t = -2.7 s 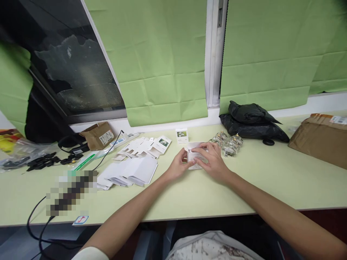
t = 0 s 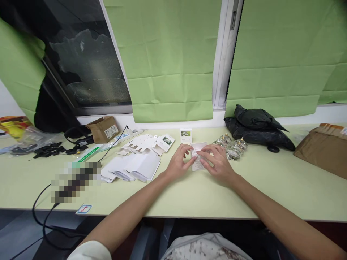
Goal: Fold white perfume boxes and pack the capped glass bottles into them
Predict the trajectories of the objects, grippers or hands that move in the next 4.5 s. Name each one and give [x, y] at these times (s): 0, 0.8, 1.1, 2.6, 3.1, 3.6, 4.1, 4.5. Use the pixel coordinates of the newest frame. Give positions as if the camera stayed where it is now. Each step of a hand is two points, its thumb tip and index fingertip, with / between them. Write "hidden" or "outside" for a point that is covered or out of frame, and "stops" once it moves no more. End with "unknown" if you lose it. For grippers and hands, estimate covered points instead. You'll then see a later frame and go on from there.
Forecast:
right hand: [202, 160]/[197, 154] [201, 158]/[197, 152] [202, 158]/[200, 153] [214, 148]/[212, 147] [212, 149]/[207, 145] [208, 151]/[203, 149] [208, 152]/[202, 150] [207, 153]/[203, 153]

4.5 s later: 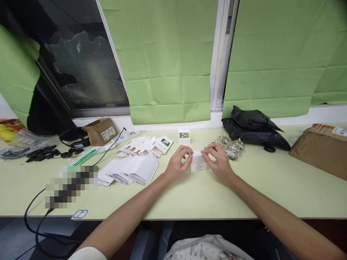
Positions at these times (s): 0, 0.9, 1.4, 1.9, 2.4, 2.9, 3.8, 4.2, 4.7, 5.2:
white perfume box with yellow-green picture: [198, 161] [196, 161] [198, 155] [198, 157] [200, 149] [200, 138] [197, 136] [196, 136] [196, 137] [195, 134]
left hand: [192, 156]/[194, 154] [195, 160]/[195, 157] [194, 159]/[189, 145] [194, 161]/[190, 147] [196, 151]/[196, 144] [197, 140]/[200, 133] [192, 133]/[193, 127] [190, 135]/[193, 129] [189, 135]/[190, 131] [190, 132]/[189, 129]
right hand: [206, 154]/[202, 154] [202, 157]/[199, 152] [200, 160]/[203, 146] [203, 158]/[200, 147] [205, 162]/[206, 157] [203, 164]/[204, 163] stops

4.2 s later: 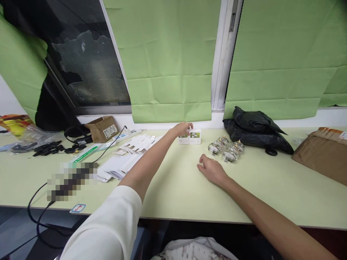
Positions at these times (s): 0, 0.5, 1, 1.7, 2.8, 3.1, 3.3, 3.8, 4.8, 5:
white perfume box with dark green picture: [163, 144] [163, 144] [163, 144] [163, 144] [163, 144] [163, 142] [164, 142] [173, 147] [191, 153] [191, 153]
left hand: [189, 135]/[192, 129] [189, 135]/[190, 131] [189, 132]/[189, 129] [188, 129]/[190, 123] [189, 164]/[191, 162] [181, 156]/[180, 148] [173, 153]/[167, 143] [181, 155]/[176, 150] [185, 164]/[193, 156] [185, 164]/[192, 156]
right hand: [200, 165]/[201, 164] [200, 165]/[201, 164] [200, 166]/[200, 164] [199, 166]/[200, 164] [203, 160]/[203, 161] [203, 161]/[203, 162] [203, 161]/[203, 162] [202, 161]/[203, 162] [201, 160]/[197, 155] [200, 161]/[197, 155]

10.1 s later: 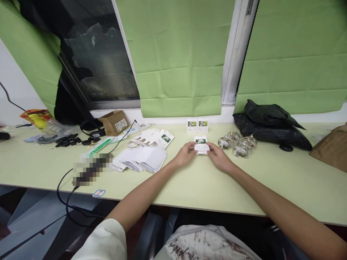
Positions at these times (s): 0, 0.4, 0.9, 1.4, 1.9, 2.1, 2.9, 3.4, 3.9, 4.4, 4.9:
white perfume box with dark green picture: [201, 144] [201, 142] [202, 142] [202, 143] [199, 139] [200, 142] [207, 136] stops
white perfume box with dark green picture: [165, 139] [165, 139] [165, 139] [165, 139] [165, 139] [165, 139] [165, 139] [165, 139] [167, 138] [173, 140] [173, 140]
left hand: [198, 152]/[197, 144] [198, 150]/[196, 141] [200, 148]/[198, 141] [199, 147]/[197, 142] [196, 149]/[191, 137] [192, 146]/[192, 137] [201, 152]/[201, 139] [192, 146]/[194, 138] [172, 144]/[165, 137] [175, 145]/[170, 139] [175, 144]/[168, 136]
right hand: [207, 151]/[205, 143] [208, 151]/[206, 139] [210, 145]/[206, 140] [208, 147]/[206, 143] [208, 148]/[207, 142] [208, 148]/[207, 141] [211, 146]/[213, 136] [212, 146]/[213, 139] [211, 148]/[211, 143] [210, 149]/[209, 145] [210, 149]/[208, 145]

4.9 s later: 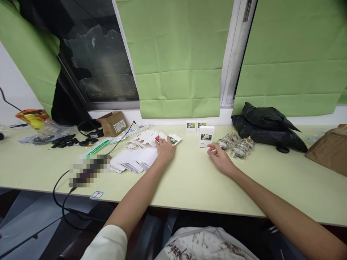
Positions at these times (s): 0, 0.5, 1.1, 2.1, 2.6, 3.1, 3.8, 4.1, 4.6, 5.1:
white perfume box with dark green picture: [172, 142] [177, 132] [182, 134] [197, 144] [204, 138] [203, 137] [203, 138] [204, 138] [203, 137] [200, 138]
left hand: [174, 146]/[167, 138] [177, 138]/[171, 126] [190, 142]/[174, 127] [188, 142]/[188, 140] [193, 151]/[201, 143] [199, 151]/[204, 142] [201, 153]/[204, 144] [202, 153]/[204, 145] [200, 151]/[202, 147] [196, 146]/[190, 137]
right hand: [208, 151]/[207, 147] [208, 151]/[207, 147] [207, 153]/[205, 147] [204, 157]/[201, 145] [212, 149]/[210, 138] [213, 150]/[209, 138] [212, 148]/[209, 138] [213, 148]/[209, 139] [209, 152]/[207, 140] [209, 152]/[205, 142]

